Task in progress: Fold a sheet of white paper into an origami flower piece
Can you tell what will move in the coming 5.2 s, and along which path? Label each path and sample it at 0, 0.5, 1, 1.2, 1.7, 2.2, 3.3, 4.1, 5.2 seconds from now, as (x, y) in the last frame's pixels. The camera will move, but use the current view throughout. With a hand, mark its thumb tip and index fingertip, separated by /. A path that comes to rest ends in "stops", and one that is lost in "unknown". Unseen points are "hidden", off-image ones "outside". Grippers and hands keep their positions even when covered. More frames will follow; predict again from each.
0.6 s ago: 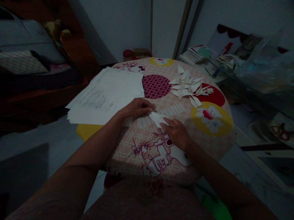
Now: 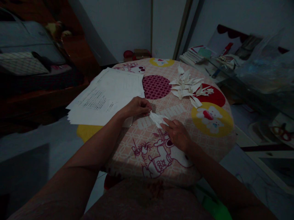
left hand: (152, 111)/(150, 111) (149, 112)/(148, 112) (156, 114)/(151, 117) (155, 113)/(151, 117) (151, 113)/(150, 113) (150, 114)/(151, 115) (149, 112)/(152, 111) (160, 111)/(154, 116) (159, 112)/(158, 113)
right hand: (168, 130)/(160, 125) (168, 130)/(161, 125) (168, 130)/(160, 125) (168, 130)/(160, 125) (168, 129)/(161, 125) (168, 129)/(161, 124) (168, 130)/(160, 124) (168, 129)/(161, 123) (167, 119)/(167, 120)

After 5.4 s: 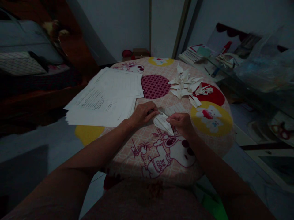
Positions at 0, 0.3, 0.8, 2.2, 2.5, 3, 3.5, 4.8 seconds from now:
left hand: (158, 112)/(156, 113) (158, 112)/(155, 113) (159, 112)/(157, 114) (160, 117)/(160, 118) (161, 117)/(161, 118) (157, 113)/(157, 115) (157, 113)/(154, 115) (158, 112)/(160, 108)

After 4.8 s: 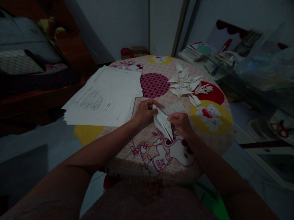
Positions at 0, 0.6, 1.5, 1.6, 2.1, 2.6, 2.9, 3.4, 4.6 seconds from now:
left hand: (157, 111)/(160, 107) (159, 113)/(161, 110) (157, 114)/(161, 108) (158, 114)/(161, 109) (160, 117)/(164, 108) (160, 122)/(163, 103) (158, 124)/(161, 100) (158, 112)/(164, 108) (160, 124)/(166, 115)
right hand: (167, 118)/(168, 122) (170, 119)/(171, 121) (165, 129)/(160, 129) (164, 129)/(160, 128) (163, 130)/(159, 129) (165, 131)/(160, 130) (166, 131)/(161, 130) (164, 131)/(160, 130) (166, 132)/(162, 128)

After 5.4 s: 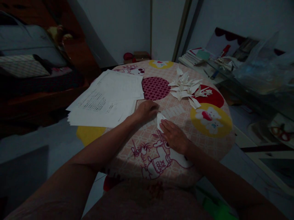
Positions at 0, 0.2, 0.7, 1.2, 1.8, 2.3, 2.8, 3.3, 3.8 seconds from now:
folded white origami paper: (161, 122) (161, 122) (166, 121) (165, 119) (167, 122) (167, 116) (163, 108) (162, 108) (162, 110)
left hand: (157, 111)/(158, 110) (161, 114)/(159, 112) (162, 111)/(157, 109) (161, 113)/(159, 114) (155, 113)/(155, 116) (161, 113)/(160, 113) (163, 108)/(160, 108) (162, 109)/(158, 112) (154, 99)/(149, 103)
right hand: (163, 134)/(159, 125) (162, 133)/(159, 125) (170, 118)/(172, 109) (165, 112)/(166, 115) (167, 114)/(168, 118) (169, 109)/(171, 114) (165, 112)/(166, 118) (164, 115)/(165, 119) (165, 117)/(167, 121)

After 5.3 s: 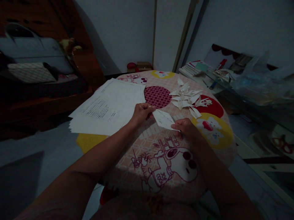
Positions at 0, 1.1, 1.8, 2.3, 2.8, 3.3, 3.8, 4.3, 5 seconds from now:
folded white origami paper: (164, 119) (162, 117) (165, 125) (162, 123) (161, 129) stops
left hand: (156, 107)/(151, 113) (163, 116)/(160, 116) (165, 125)/(160, 126) (162, 116)/(154, 120) (162, 122)/(159, 123) (160, 132)/(161, 131) (160, 135)/(161, 134) (162, 134)/(158, 135) (158, 133)/(158, 134)
right hand: (171, 126)/(176, 131) (167, 127)/(171, 132) (169, 123)/(169, 128) (167, 127)/(167, 133) (166, 133)/(164, 133) (165, 134)/(164, 134) (166, 133)/(165, 136) (166, 132)/(166, 137) (163, 132)/(165, 137)

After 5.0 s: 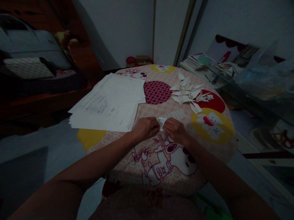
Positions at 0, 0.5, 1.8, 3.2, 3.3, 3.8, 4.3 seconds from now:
left hand: (158, 128)/(158, 129) (156, 127)/(155, 128) (154, 126)/(156, 124) (151, 130)/(153, 135) (150, 130)/(152, 135) (158, 120)/(159, 117) (159, 116)/(155, 116)
right hand: (163, 127)/(165, 133) (165, 126)/(166, 130) (166, 125)/(167, 126) (166, 126)/(165, 125) (168, 126)/(166, 125) (163, 125)/(164, 126) (164, 121)/(168, 116)

